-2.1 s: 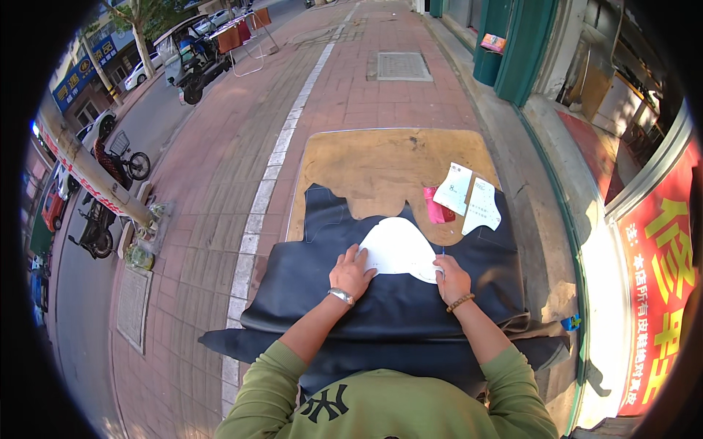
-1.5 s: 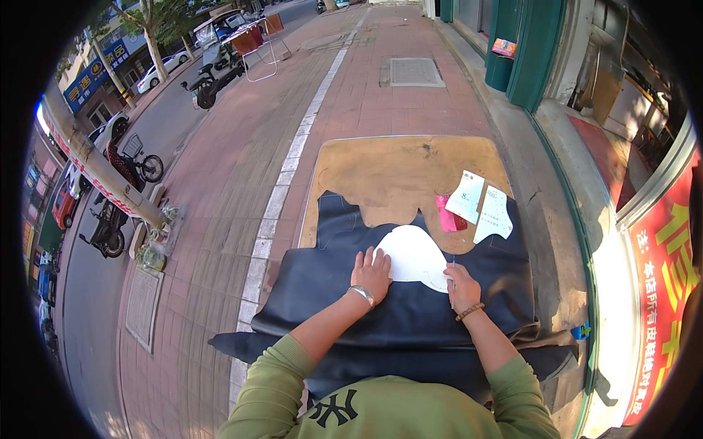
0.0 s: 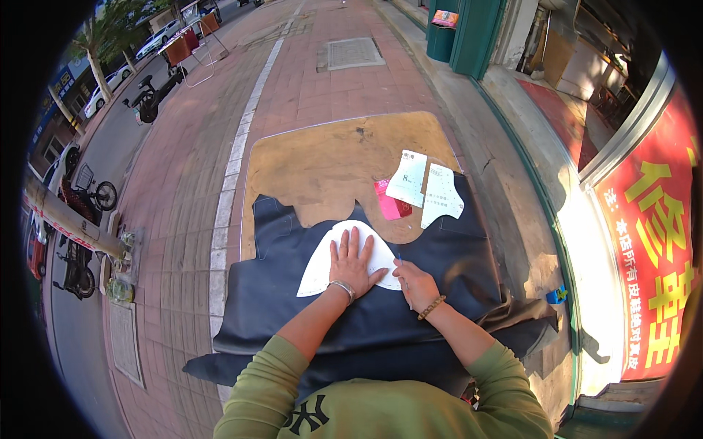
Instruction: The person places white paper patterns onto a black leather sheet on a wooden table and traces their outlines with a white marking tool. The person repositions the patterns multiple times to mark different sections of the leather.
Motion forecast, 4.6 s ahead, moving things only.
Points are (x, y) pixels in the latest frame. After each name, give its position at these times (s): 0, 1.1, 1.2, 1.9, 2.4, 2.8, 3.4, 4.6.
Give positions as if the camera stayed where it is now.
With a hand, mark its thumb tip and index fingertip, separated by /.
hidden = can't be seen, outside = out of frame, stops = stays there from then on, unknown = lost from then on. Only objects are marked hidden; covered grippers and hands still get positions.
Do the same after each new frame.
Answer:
large curved white paper pattern: hidden (334, 257) (333, 258) (353, 261) (353, 261) (353, 261) (353, 261) (350, 253)
small paper pattern marked 8: (408, 178) (404, 170) (392, 173) (330, 246) (380, 249) (425, 260) (363, 264) (287, 275)
thin marking pen: (404, 286) (409, 175) (405, 168) (359, 305) (393, 286) (409, 329) (388, 279) (315, 250)
right hand: (400, 279)/(397, 275) (412, 189)/(410, 183) (404, 185)/(402, 179) (348, 290)/(346, 283) (384, 282)/(388, 281) (400, 320)/(405, 309) (370, 281)/(370, 265) (321, 278)/(313, 257)

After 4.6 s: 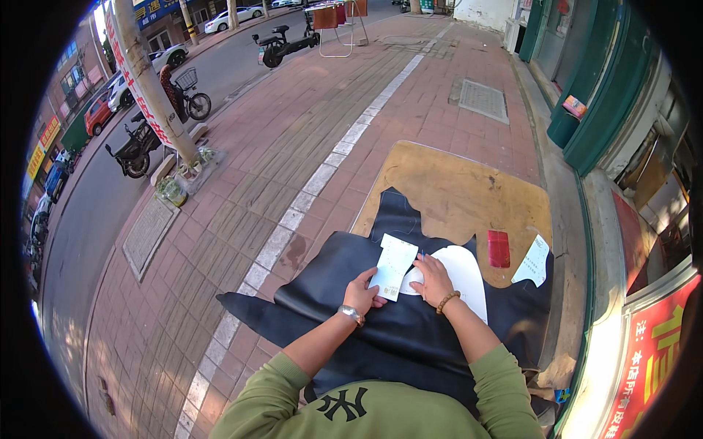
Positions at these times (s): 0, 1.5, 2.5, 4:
thin marking pen: (421, 258) (423, 278) (423, 276) (403, 287)
left hand: (377, 286)/(373, 269) (360, 278)/(362, 268) (381, 285)/(384, 273) (377, 275)/(374, 260)
right hand: (412, 284)/(416, 263) (410, 286)/(414, 267) (411, 284)/(417, 264) (399, 291)/(404, 284)

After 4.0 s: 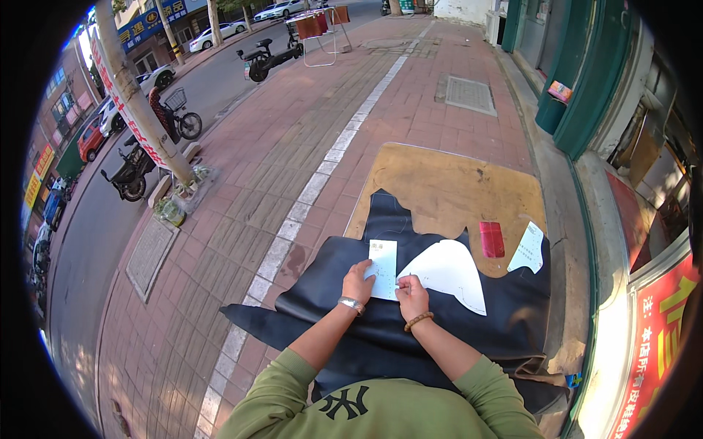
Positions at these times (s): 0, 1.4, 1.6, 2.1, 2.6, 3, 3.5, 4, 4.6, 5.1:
large curved white paper pattern: (446, 269) (440, 268) (439, 268) (442, 268) (442, 268) (441, 254) (441, 264) (405, 263) (396, 262) (389, 264)
small paper pattern marked 8: (381, 269) (382, 268) (379, 270) (359, 266) (396, 271) (442, 290) (457, 297) (457, 295) (477, 291) (477, 291)
thin marking pen: (400, 285) (476, 280) (475, 280) (475, 282) (466, 291) (482, 283) (477, 291) (479, 286) (420, 263) (410, 249)
left hand: (373, 276)/(369, 261) (371, 276)/(372, 260) (368, 278)/(368, 262) (347, 274)/(346, 259) (378, 273)/(380, 257) (429, 290)/(429, 273) (416, 274)/(406, 255) (372, 269)/(372, 251) (366, 267)/(370, 252) (361, 268)/(366, 254)
right hand: (395, 289)/(400, 282) (456, 302)/(473, 278) (457, 302)/(473, 279) (456, 302)/(471, 281) (450, 301)/(466, 278) (474, 288)/(478, 277) (472, 291)/(481, 278) (473, 290)/(481, 277) (405, 272)/(414, 249) (395, 271)/(403, 250)

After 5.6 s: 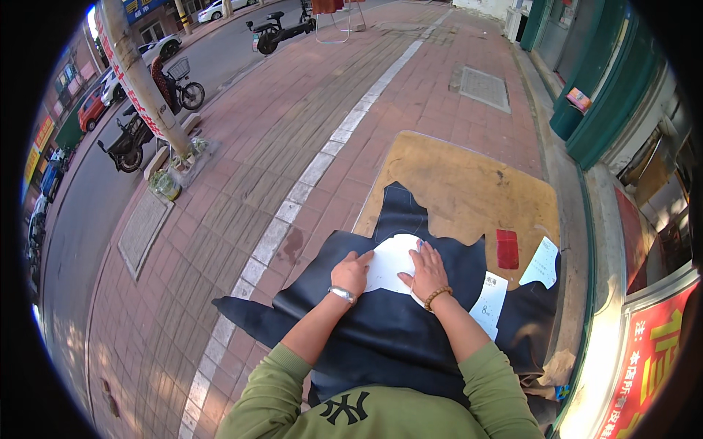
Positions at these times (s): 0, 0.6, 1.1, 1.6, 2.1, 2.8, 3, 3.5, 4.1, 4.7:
large curved white paper pattern: (394, 263) (392, 263) (388, 262) (392, 259) (399, 265) (405, 265) (403, 264) (399, 260) (485, 314) (482, 310)
small paper pattern marked 8: (489, 304) (489, 304) (489, 304) (489, 304) (486, 304) (485, 298) (492, 290) (501, 230) stops
thin marking pen: (418, 249) (419, 248) (418, 249) (423, 255) (481, 335) (478, 328) (489, 334) (506, 259) (518, 314) (511, 311)
left hand: (365, 267)/(371, 253) (314, 255)/(311, 258) (334, 263)/(331, 246) (415, 279)/(410, 255) (423, 295)/(418, 262) (382, 272)/(370, 245) (377, 268)/(363, 248) (376, 258)/(361, 246) (458, 308)/(471, 307) (454, 306)/(475, 305)
right hand: (401, 274)/(412, 251) (401, 273)/(412, 250) (399, 273)/(411, 251) (412, 281)/(416, 261) (467, 342)/(481, 319) (478, 332)/(476, 319) (487, 322)/(486, 315) (504, 255)/(506, 246) (512, 318)/(523, 304) (499, 316)/(511, 301)

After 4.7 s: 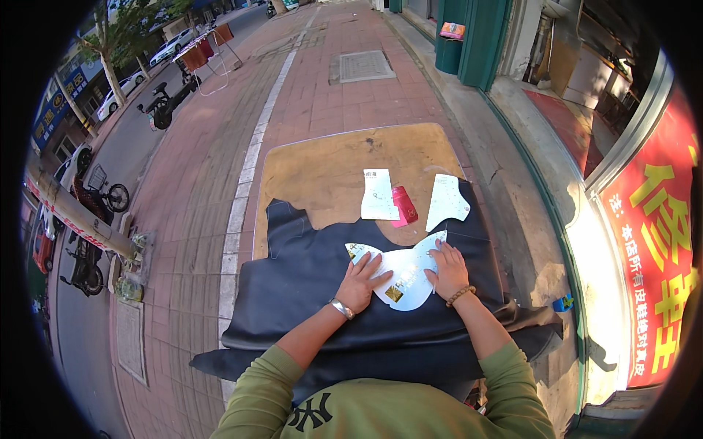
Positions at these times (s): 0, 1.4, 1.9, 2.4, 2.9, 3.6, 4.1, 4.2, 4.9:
small paper pattern with printed text: (446, 201) (440, 204) (384, 198) stops
thin marking pen: (436, 261) (443, 233) (397, 200) (430, 264) (431, 263) (432, 263) (434, 260) stops
left hand: (372, 283)/(392, 273) (355, 284)/(376, 277) (354, 286)/(378, 276) (362, 286)/(381, 275) (361, 287)/(380, 277) (361, 281)/(379, 275) stops
right hand: (426, 271)/(431, 252) (429, 246)/(445, 223) (384, 221)/(393, 200) (416, 280)/(425, 254) (418, 276)/(426, 253) stops

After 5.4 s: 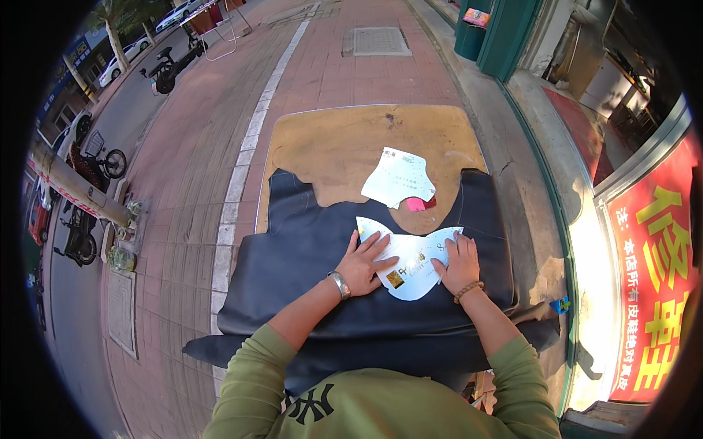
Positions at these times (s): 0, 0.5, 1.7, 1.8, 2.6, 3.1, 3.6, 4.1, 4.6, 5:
thin marking pen: (454, 241) (454, 242) (456, 238) (456, 239) (458, 238) (459, 237) (459, 238) (375, 211) (373, 217) (392, 216)
left hand: (380, 278)/(396, 260) (408, 286)/(401, 257) (420, 282)/(417, 251) unknown
right hand: (434, 262)/(447, 241) (434, 268)/(448, 242) (432, 264)/(449, 240) (432, 264)/(449, 240) (434, 264)/(451, 240) (434, 263)/(451, 239) (438, 262)/(451, 240) (372, 205)/(370, 210) (367, 212)/(366, 212) (385, 214)/(386, 214)

